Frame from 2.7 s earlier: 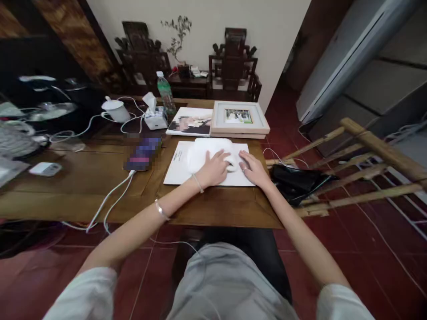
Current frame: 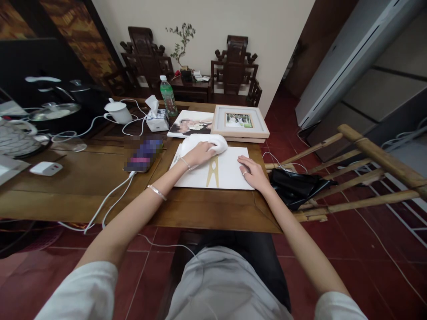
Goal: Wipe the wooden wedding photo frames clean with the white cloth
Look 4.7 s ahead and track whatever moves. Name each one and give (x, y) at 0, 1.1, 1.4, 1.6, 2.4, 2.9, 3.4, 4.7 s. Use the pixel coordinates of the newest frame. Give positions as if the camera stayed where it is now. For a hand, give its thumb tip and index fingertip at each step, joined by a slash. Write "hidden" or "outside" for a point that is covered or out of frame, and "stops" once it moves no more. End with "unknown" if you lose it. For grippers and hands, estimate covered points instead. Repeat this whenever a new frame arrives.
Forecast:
folded white cloth: (200, 148) (185, 148) (183, 168) (182, 175) (179, 182) (190, 149) (183, 173) (211, 149)
left hand: (214, 150)/(215, 155) (191, 160)/(198, 160) (182, 186)/(191, 191) (178, 195)/(190, 199) (180, 201)/(191, 206) (197, 160)/(204, 160) (182, 191)/(196, 195) (222, 156)/(226, 157)

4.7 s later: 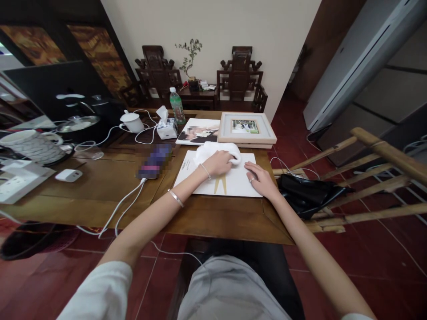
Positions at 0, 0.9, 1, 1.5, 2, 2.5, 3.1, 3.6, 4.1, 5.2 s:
folded white cloth: (218, 156) (221, 160) (220, 161) (216, 173) (216, 161) (215, 176) (216, 192) (219, 164) (220, 170) (230, 154)
left hand: (229, 162)/(232, 163) (233, 170)/(239, 170) (232, 170)/(239, 169) (216, 185)/(229, 184) (228, 177)/(232, 175) (223, 189)/(233, 190) (229, 214)/(232, 212) (228, 180)/(234, 179) (230, 187)/(237, 186) (240, 161)/(245, 162)

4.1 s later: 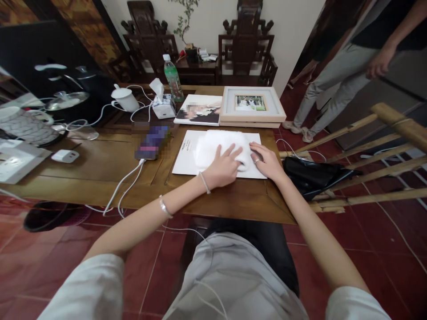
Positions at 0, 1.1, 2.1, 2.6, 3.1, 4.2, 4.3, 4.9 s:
folded white cloth: (222, 151) (234, 134) (237, 151) (220, 144) (223, 173) (219, 147) (216, 140) (211, 152)
left hand: (233, 169)/(240, 168) (244, 142)/(249, 143) (250, 170)/(251, 169) (233, 159)/(237, 157) (240, 195)/(241, 190) (221, 163)/(234, 163) (220, 154)/(233, 154) (211, 168)/(225, 170)
right hand: (252, 154)/(245, 148) (255, 152)/(249, 148) (261, 142)/(257, 135) (251, 154)/(245, 148) stops

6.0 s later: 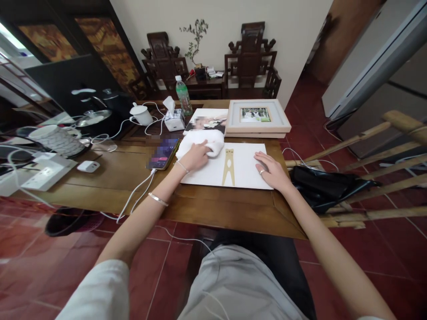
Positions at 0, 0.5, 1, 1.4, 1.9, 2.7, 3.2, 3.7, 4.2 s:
folded white cloth: (201, 145) (197, 172) (200, 146) (196, 183) (203, 149) (210, 148) (210, 143) (249, 144) (226, 148)
left hand: (202, 156)/(212, 153) (192, 193)/(204, 196) (199, 156)/(209, 153) (186, 205)/(203, 204) (209, 164)/(220, 158) (217, 159)/(223, 157) (218, 147)/(224, 145) (265, 146)/(262, 151) (230, 159)/(239, 157)

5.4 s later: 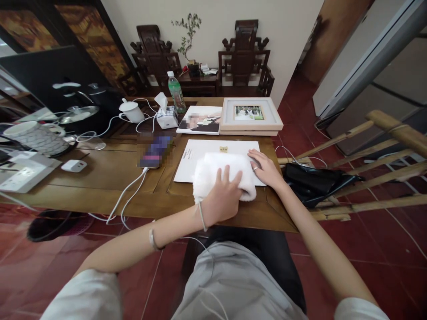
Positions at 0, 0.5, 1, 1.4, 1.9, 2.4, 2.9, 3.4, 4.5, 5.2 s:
folded white cloth: (223, 177) (226, 144) (225, 169) (236, 155) (228, 175) (219, 164) (210, 151) (195, 179) (194, 159) (189, 178)
left hand: (235, 197)/(239, 191) (235, 156)/(243, 151) (234, 186)/(240, 183) (246, 172)/(253, 170) (239, 194)/(246, 191) (230, 183)/(237, 180) (213, 164)/(225, 163) (190, 202)/(204, 207) (196, 177)/(208, 178) (185, 199)/(202, 203)
right hand: (251, 162)/(243, 155) (250, 162)/(244, 154) (250, 162)/(243, 154) (259, 151)/(253, 143) (251, 158)/(245, 152) (252, 161)/(244, 153) stops

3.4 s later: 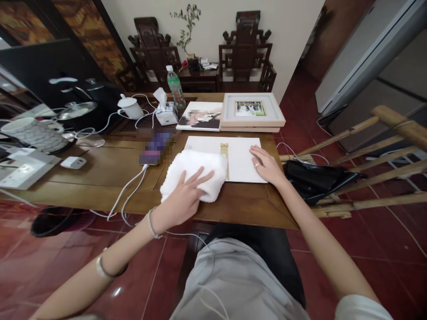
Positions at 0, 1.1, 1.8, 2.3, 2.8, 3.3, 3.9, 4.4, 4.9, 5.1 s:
folded white cloth: (195, 176) (194, 156) (189, 175) (196, 142) (193, 160) (220, 138) (226, 176) (227, 144) (225, 163) (226, 151)
left hand: (190, 199)/(205, 204) (196, 174)/(208, 175) (186, 197)/(203, 200) (203, 154)/(212, 152) (191, 176)/(202, 181) (231, 141)/(232, 145) (232, 200)/(239, 199) (238, 158)/(244, 155) (234, 180)/(242, 177) (238, 168)/(245, 165)
right hand: (252, 159)/(245, 150) (252, 159)/(245, 151) (252, 158)/(245, 150) (252, 158)/(245, 150) (252, 158)/(245, 150) (252, 158)/(245, 150) (254, 161)/(245, 150) (252, 158)/(244, 149) (252, 158)/(244, 150) (256, 151)/(252, 141)

